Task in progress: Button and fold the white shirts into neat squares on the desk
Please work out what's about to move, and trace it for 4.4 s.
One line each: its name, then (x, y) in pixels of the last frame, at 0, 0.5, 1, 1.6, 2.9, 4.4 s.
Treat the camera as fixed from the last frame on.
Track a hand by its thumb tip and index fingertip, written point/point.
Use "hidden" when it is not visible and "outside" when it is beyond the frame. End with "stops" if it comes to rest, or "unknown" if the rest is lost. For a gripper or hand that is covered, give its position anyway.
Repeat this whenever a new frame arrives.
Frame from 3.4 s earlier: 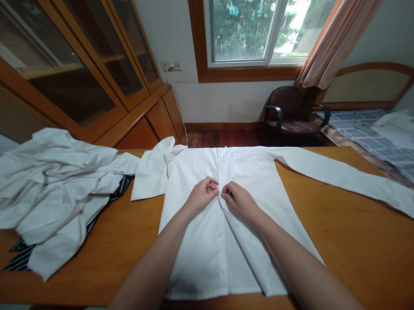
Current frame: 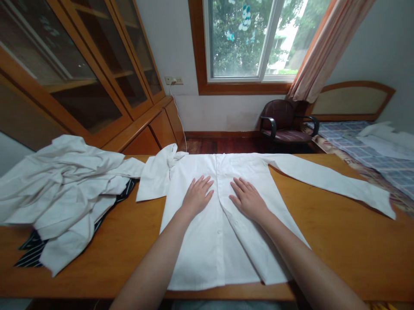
left hand: (212, 191)/(215, 183) (202, 220)/(204, 204) (211, 224)/(214, 224) (208, 216)/(210, 218) (210, 220)/(212, 223) (217, 234)/(221, 232)
right hand: (232, 196)/(231, 184) (245, 212)/(242, 197) (233, 257)/(224, 239) (225, 242)/(221, 236) (226, 247)/(230, 247) (229, 237)/(229, 241)

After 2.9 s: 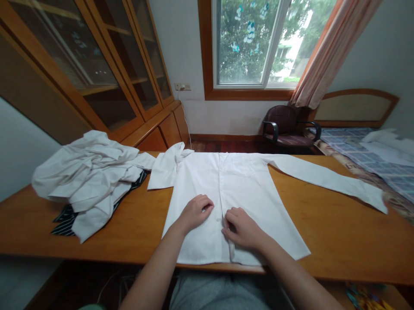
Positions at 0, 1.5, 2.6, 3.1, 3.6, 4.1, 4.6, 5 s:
white button-up shirt: (224, 202) (225, 202) (225, 202) (226, 193) stops
left hand: (212, 207)/(213, 210) (217, 218)/(221, 217) (219, 220)/(218, 217) (220, 209)/(218, 209) stops
right hand: (225, 230)/(228, 230) (228, 222)/(228, 225) (227, 218)/(229, 220) (227, 207)/(228, 210) (227, 202)/(227, 205) (231, 206)/(228, 206) (229, 202)/(229, 205) (227, 204)/(225, 206)

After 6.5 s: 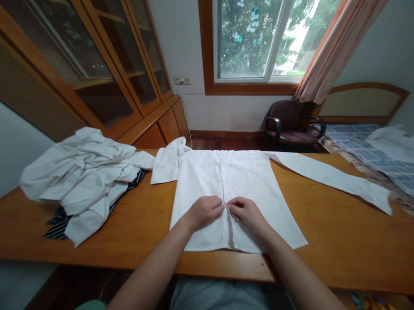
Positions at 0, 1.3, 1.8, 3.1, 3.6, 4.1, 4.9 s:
left hand: (223, 209)/(220, 211) (221, 207)/(223, 209) (222, 207)/(223, 205) (223, 207)/(219, 204) stops

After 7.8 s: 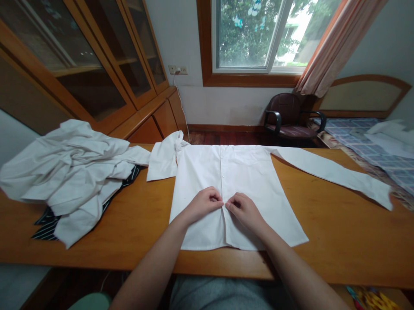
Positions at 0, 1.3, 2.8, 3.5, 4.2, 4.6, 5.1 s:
white button-up shirt: (228, 189) (228, 191) (227, 198) (229, 211) (229, 216) stops
left hand: (223, 203)/(221, 204) (222, 200)/(218, 201) (206, 191)/(208, 180) (205, 205)/(208, 191) (207, 179)/(206, 169) (206, 182)/(206, 172) (203, 188)/(205, 178)
right hand: (227, 204)/(229, 208) (230, 205)/(228, 205) (246, 190)/(246, 179) (250, 206)/(250, 191) (238, 178)/(240, 168) (237, 182)/(238, 171) (238, 187)/(238, 176)

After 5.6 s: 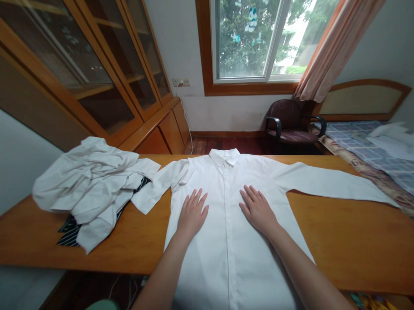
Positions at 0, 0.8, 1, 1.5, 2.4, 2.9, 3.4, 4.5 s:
left hand: (207, 205)/(207, 194) (223, 179)/(223, 168) (222, 179)/(221, 169) (210, 179)/(207, 170) (210, 177)/(207, 168) (211, 176)/(207, 166) (211, 175)/(207, 166) (176, 167)/(173, 163)
right hand: (242, 204)/(240, 192) (226, 186)/(228, 176) (229, 185)/(231, 175) (247, 182)/(251, 172) (257, 177)/(263, 169) (228, 178)/(233, 168) (248, 176)/(252, 167) (239, 191)/(239, 183)

